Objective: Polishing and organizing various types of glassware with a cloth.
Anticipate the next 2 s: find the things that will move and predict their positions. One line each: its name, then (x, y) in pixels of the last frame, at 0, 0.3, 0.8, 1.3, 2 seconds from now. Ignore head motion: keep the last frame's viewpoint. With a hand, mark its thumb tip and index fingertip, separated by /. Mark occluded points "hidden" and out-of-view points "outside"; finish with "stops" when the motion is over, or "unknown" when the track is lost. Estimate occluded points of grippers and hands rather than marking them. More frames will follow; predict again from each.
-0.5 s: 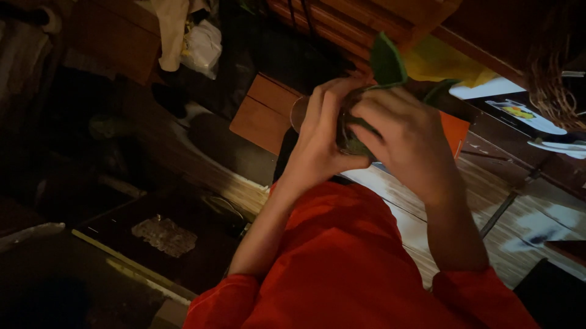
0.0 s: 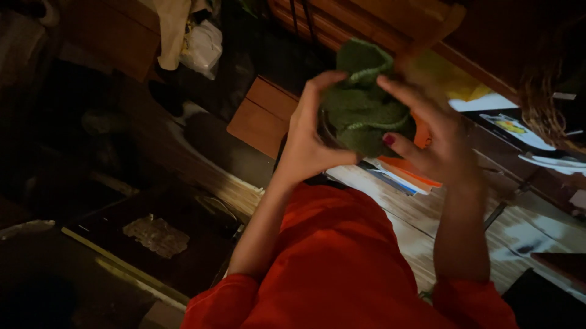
green cloth: (364, 102) (381, 99) (378, 102) (384, 111) (379, 111)
clear drinking glass: (333, 128) (348, 126) (345, 119) (339, 126) (352, 117)
left hand: (359, 149)/(339, 79) (375, 151)/(363, 78) (368, 141)/(361, 73) (365, 152)/(365, 83) (377, 145)/(362, 74)
right hand: (383, 134)/(386, 87) (378, 127)/(371, 96) (364, 124)/(371, 90) (391, 134)/(414, 62) (390, 129)/(401, 93)

